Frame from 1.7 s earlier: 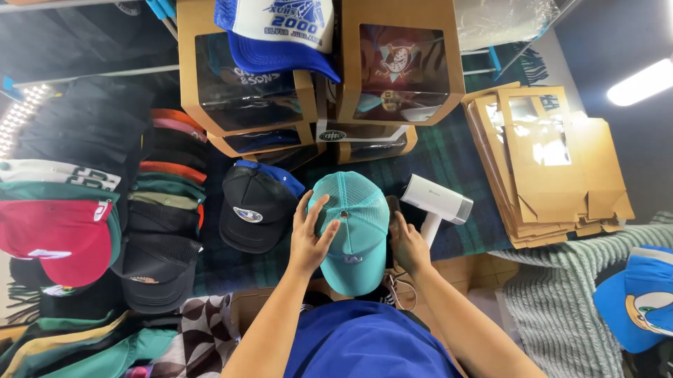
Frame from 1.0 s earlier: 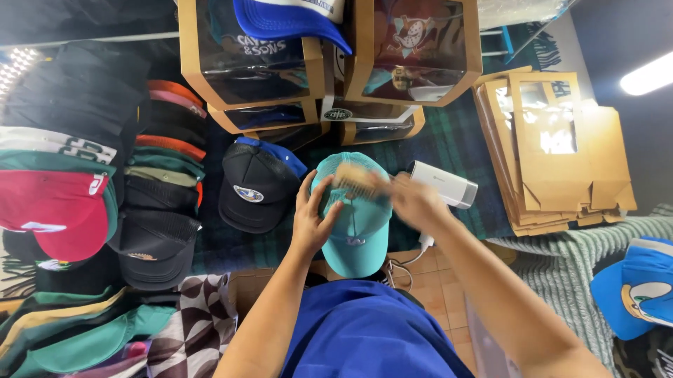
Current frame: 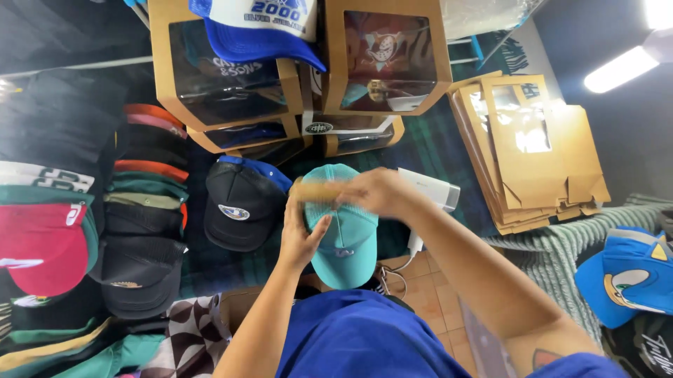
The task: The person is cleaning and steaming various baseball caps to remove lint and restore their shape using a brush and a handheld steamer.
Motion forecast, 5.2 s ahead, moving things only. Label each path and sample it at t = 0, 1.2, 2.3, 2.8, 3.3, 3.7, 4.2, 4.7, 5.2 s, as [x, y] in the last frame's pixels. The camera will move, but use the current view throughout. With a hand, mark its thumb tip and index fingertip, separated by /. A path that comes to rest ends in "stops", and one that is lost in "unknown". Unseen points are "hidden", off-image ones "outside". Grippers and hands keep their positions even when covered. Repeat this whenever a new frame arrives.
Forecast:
wooden bristle brush: [321, 191] [380, 265] [389, 261] [377, 173] [367, 164] [287, 176] [315, 158] [390, 225] [333, 269]
left hand: [333, 210]/[303, 181] [331, 258]/[322, 244] [323, 263]/[322, 252] [330, 258]/[323, 251] [325, 261]/[323, 259] [327, 262]/[324, 263] [325, 264]/[324, 264] [327, 259]/[324, 258] [321, 266]/[325, 259]
right hand: [339, 189]/[330, 179] [396, 284]/[391, 265] [395, 290]/[393, 287] [390, 195]/[390, 177] [390, 177]/[381, 164] [308, 179]/[309, 178] [331, 159]/[335, 160] [396, 245]/[395, 232] [348, 287]/[341, 276]

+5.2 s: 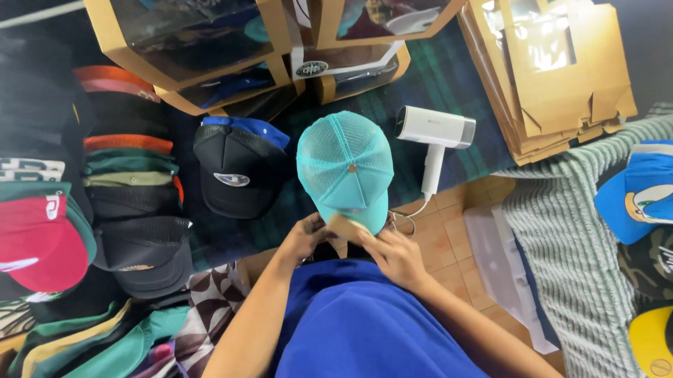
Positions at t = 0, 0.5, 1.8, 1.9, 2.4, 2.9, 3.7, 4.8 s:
turquoise mesh baseball cap: [346, 170] [347, 173] [345, 173] [347, 174] [350, 174] [363, 171] [367, 193] [358, 203]
wooden bristle brush: [349, 229] [414, 203] [393, 146] [393, 145] [385, 166] stops
left hand: [336, 227]/[339, 219] [337, 223]/[337, 220] [339, 220]/[339, 215] [340, 221]/[341, 218] [313, 192]/[293, 170] [323, 187]/[317, 169] [322, 204]/[325, 205] [307, 189]/[317, 205]
right hand: [367, 246]/[359, 236] [441, 230]/[434, 227] [399, 166]/[399, 152] [397, 160]/[395, 158] [397, 163]/[393, 137] [411, 143]/[402, 133] [404, 139]/[395, 141] [399, 154]/[389, 165]

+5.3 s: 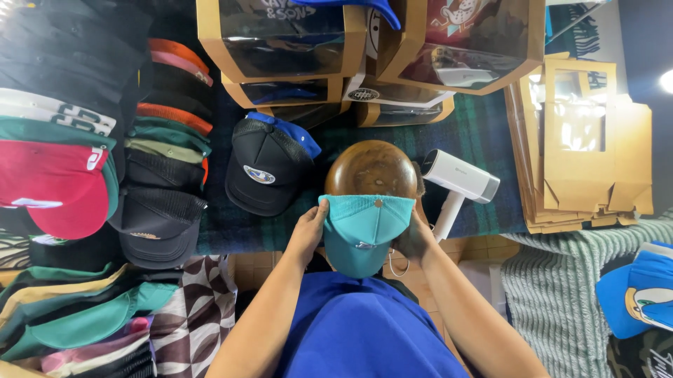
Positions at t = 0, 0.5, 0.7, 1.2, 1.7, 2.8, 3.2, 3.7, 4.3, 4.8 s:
turquoise mesh baseball cap: [364, 231] [352, 245] [323, 259] [258, 183] [265, 171] [249, 199] stops
blue and white trucker cap: [352, 6] [352, 6] [352, 6] [352, 6] [352, 6] [352, 6] [352, 6] outside [365, 220] [404, 185]
left hand: [327, 198]/[329, 211] [316, 217]/[322, 226] [292, 233]/[294, 241] [224, 194]/[211, 177] [242, 186]/[229, 160] [206, 199]/[192, 173] [254, 215]/[253, 193] [247, 214]/[244, 193] [335, 221]/[339, 206] [333, 162]/[333, 157]
right hand: [416, 195]/[393, 202] [403, 213]/[374, 226] [368, 231]/[345, 240] [295, 209]/[300, 196] [300, 187]/[313, 172] [294, 149]/[291, 128] outside [367, 2]/outside [421, 201]/[413, 194] [462, 212]/[466, 194]

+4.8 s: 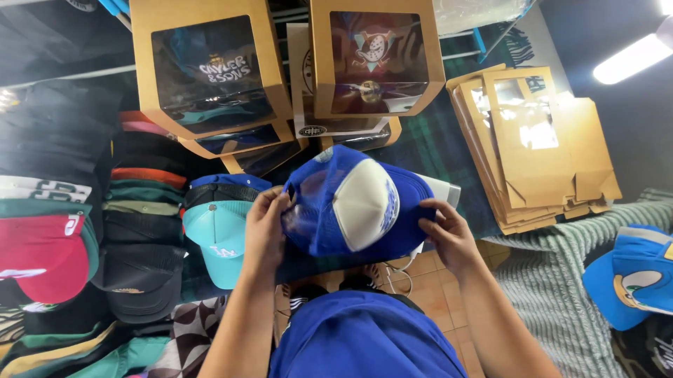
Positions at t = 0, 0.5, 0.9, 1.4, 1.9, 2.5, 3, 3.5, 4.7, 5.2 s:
wooden bristle brush: [379, 225] [379, 225] [379, 225] [382, 203] [383, 213] [317, 212] [342, 159] [370, 172] [320, 179] [294, 202]
blue and white trucker cap: [355, 205] [338, 223] [337, 220] [339, 223] [336, 223] [335, 229] [335, 225] [337, 225] [337, 230] [338, 220]
left hand: [288, 194]/[289, 189] [321, 171]/[321, 170] [286, 191]/[276, 185] [353, 215]/[311, 182] [354, 233]/[307, 179] [351, 243]/[294, 182] [347, 239]/[288, 189] [346, 238]/[288, 191] [346, 241]/[289, 191] [317, 225]/[293, 200]
right hand: [420, 222]/[421, 205] [366, 277]/[370, 268] [408, 250]/[404, 240] [388, 242]/[382, 228] [390, 234]/[401, 208] [347, 223]/[344, 222] [365, 170]/[358, 158] [386, 201]/[381, 178] [347, 192]/[350, 192] [315, 260]/[310, 212]

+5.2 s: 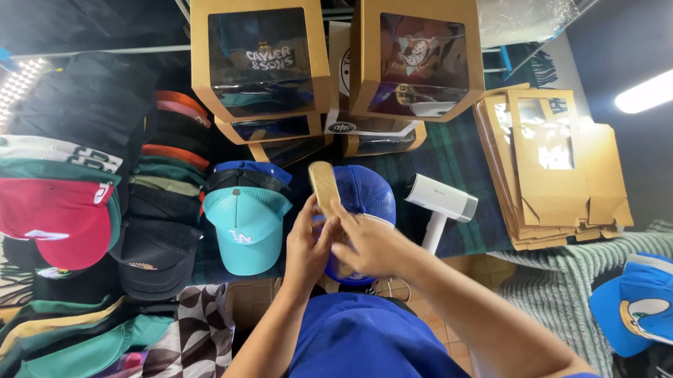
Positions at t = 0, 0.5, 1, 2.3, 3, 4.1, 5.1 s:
wooden bristle brush: [326, 191] [364, 199] [321, 167] [309, 167] [312, 180] [324, 171] [361, 204]
left hand: [342, 217]/[318, 191] [351, 238]/[354, 202] [305, 184]/[307, 174] [303, 194]/[302, 176] [296, 205]/[298, 193] [315, 201]/[314, 181] [353, 240]/[359, 215]
right hand: [335, 252]/[333, 205] [385, 169]/[377, 155] [364, 181]/[365, 161] [373, 183]/[383, 157] [359, 184]/[361, 165] [390, 183]/[389, 158] [376, 181]/[371, 162]

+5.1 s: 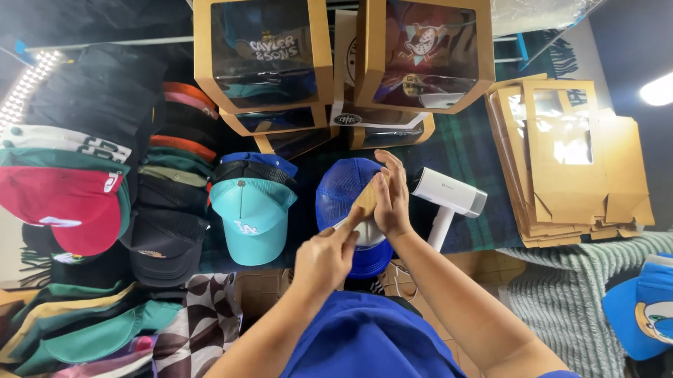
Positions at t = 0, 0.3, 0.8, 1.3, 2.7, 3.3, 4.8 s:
wooden bristle brush: [366, 200] [361, 206] [310, 201] [332, 255] [320, 257] [347, 262] [329, 224]
blue and white trucker cap: [352, 215] [352, 217] [355, 216] [360, 224] [355, 223] [364, 226] [366, 226]
left hand: [357, 235]/[363, 211] [346, 243]/[353, 220] [319, 236]/[305, 215] [344, 287]/[327, 272] [329, 292]/[318, 268] [373, 288]/[348, 276] [357, 249]/[333, 237]
right hand: [381, 176]/[377, 157] [374, 182]/[370, 165] [364, 178]/[352, 168] [335, 190]/[324, 179] [349, 178]/[340, 167] [336, 189]/[324, 184] [352, 166]/[335, 166]

